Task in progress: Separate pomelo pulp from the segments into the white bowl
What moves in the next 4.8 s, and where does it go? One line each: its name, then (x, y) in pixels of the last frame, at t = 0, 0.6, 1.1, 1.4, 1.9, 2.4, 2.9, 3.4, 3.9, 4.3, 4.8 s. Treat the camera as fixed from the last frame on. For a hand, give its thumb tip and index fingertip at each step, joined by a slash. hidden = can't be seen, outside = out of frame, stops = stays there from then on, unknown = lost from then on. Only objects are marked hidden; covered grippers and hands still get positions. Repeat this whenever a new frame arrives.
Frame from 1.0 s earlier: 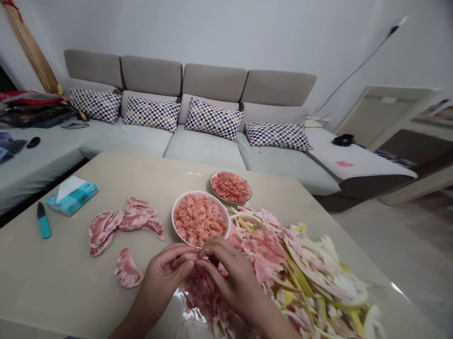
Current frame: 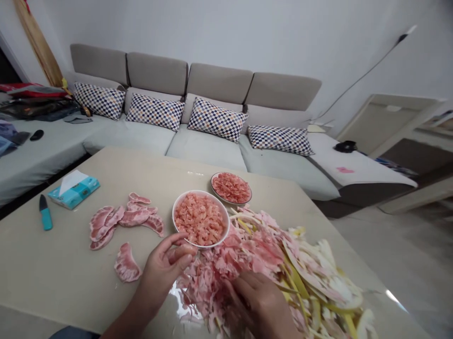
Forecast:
pink pomelo segment: (184, 249) (198, 259) (194, 257) (194, 251) (187, 243) stops
left hand: (192, 254)/(186, 235) (196, 269)/(199, 263) (196, 265)/(192, 263) (193, 257)/(186, 254) (190, 250)/(180, 246) (185, 245)/(183, 236) (186, 247)/(185, 241) (183, 242)/(181, 239) stops
right hand: (231, 280)/(229, 287) (205, 273)/(207, 258) (203, 260)/(200, 259) (204, 250)/(199, 251) (197, 245)/(193, 244) (189, 246)/(190, 243) (191, 246)/(190, 246) (196, 246)/(192, 248) (198, 245)/(194, 247) (201, 251)/(202, 254) (204, 246)/(202, 250)

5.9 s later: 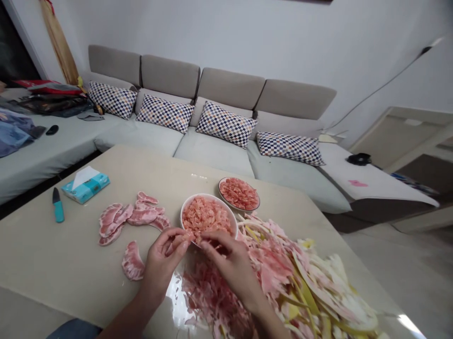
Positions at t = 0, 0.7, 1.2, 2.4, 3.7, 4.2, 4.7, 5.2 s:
pink pomelo segment: (191, 236) (193, 243) (193, 246) (207, 228) (198, 229) (202, 232) (212, 228) (202, 227)
left hand: (188, 241)/(185, 234) (192, 245)/(185, 232) (197, 253)/(194, 244) (205, 232)/(200, 225) (193, 231)/(187, 223) (200, 230)/(202, 225) (207, 229)/(215, 228) (207, 225)/(205, 226)
right hand: (202, 240)/(199, 236) (218, 235)/(213, 231) (200, 250)/(197, 245) (218, 225)/(216, 232) (221, 227)/(214, 225) (217, 231)/(210, 222) (220, 227)/(216, 219) (225, 222)/(216, 216)

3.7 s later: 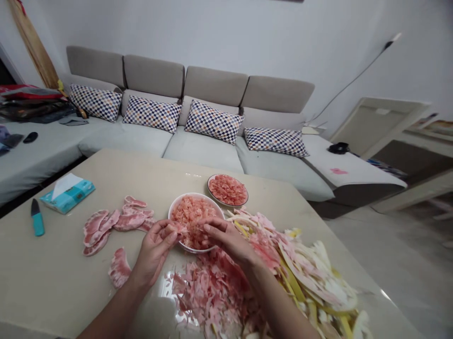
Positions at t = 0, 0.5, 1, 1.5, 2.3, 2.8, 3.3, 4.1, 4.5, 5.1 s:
pink pomelo segment: (183, 230) (187, 233) (197, 227) (187, 228) (210, 236) (222, 234) (208, 237) (193, 226) (192, 230) (196, 236)
left hand: (177, 233)/(172, 225) (183, 232)/(187, 226) (192, 229)/(200, 228) (191, 225)/(191, 226) (201, 218)/(203, 222) (209, 222)/(211, 211) (204, 240)/(207, 236) (192, 231)/(190, 222) (193, 235)/(191, 231) (197, 235)/(194, 237)
right hand: (205, 227)/(200, 224) (200, 230)/(196, 222) (204, 226)/(201, 218) (210, 220)/(201, 215) (208, 236)/(206, 238) (222, 236)/(217, 239) (211, 239)/(209, 244) (203, 228)/(197, 221) (198, 229)/(193, 231) (203, 236)/(207, 239)

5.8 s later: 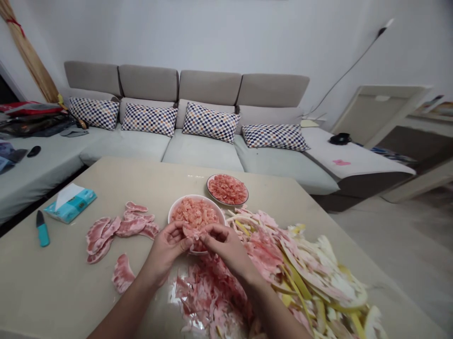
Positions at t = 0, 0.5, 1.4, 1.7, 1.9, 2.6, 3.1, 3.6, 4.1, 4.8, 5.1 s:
pink pomelo segment: (193, 233) (191, 232) (191, 232) (192, 234) (192, 234) (192, 238) (191, 240) (191, 240) (187, 236) (180, 235) (180, 231)
left hand: (193, 238)/(189, 228) (196, 235)/(198, 230) (197, 240)/(198, 236) (200, 242)/(197, 244) (197, 243)/(193, 249) (187, 244)/(196, 233) (194, 248)/(197, 233) (190, 236)/(189, 236) (188, 233)/(186, 231) (179, 227)/(175, 226) (180, 226)/(177, 225)
right hand: (199, 234)/(199, 240) (199, 240)/(194, 240) (215, 249)/(203, 242) (203, 239)/(199, 238) (203, 240)/(198, 241) (194, 245)/(194, 257) (199, 241)/(198, 244) (201, 238)/(200, 244) (193, 260)/(186, 250) (196, 266)/(187, 275) (213, 253)/(209, 250)

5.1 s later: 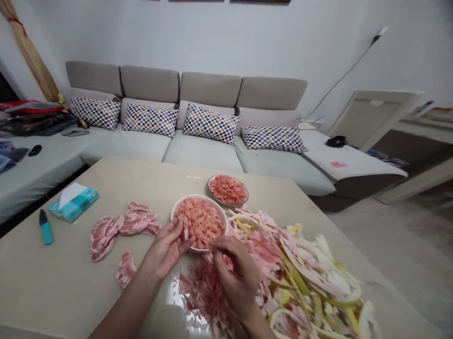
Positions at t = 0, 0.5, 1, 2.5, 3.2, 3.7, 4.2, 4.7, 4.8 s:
pink pomelo segment: (185, 229) (199, 235) (197, 236) (189, 228) (193, 226) (194, 225) (194, 225) (186, 222) (187, 222)
left hand: (185, 224)/(182, 223) (198, 232)/(194, 236) (200, 233)/(200, 238) (179, 214)/(196, 211) (195, 226)/(195, 222) (195, 225)/(193, 220) (193, 225)/(190, 218) (189, 219)/(187, 212) (190, 222)/(188, 213)
right hand: (217, 249)/(214, 247) (212, 239)/(210, 237) (204, 238)/(202, 236) (190, 229)/(189, 231) (194, 225)/(193, 231) (195, 225)/(194, 224) (198, 222)/(195, 224) (209, 217)/(203, 210) (210, 216)/(203, 210)

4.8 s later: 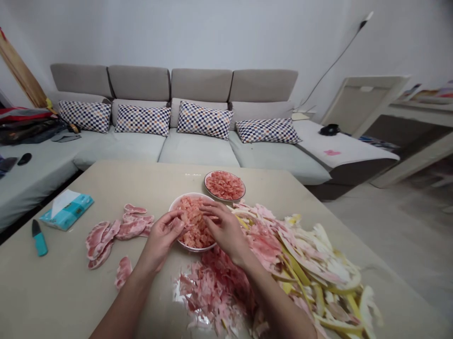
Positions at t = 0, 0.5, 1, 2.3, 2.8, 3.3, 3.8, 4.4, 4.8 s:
pink pomelo segment: (182, 222) (188, 224) (190, 225) (190, 226) (189, 230) (182, 227) (186, 231) (188, 233) (192, 230)
left hand: (185, 222)/(184, 213) (192, 229)/(188, 217) (192, 230)/(189, 220) (190, 226)/(194, 230) (186, 231)/(194, 235) (180, 227)/(184, 231) (186, 231)/(188, 237) (185, 234)/(187, 238) (190, 231)/(192, 236)
right hand: (206, 214)/(198, 209) (192, 222)/(192, 225) (194, 225)/(193, 226) (194, 221)/(192, 221) (193, 228)/(190, 228) (199, 225)/(195, 220) (193, 236)/(185, 222) (196, 229)/(192, 235) (202, 223)/(194, 227)

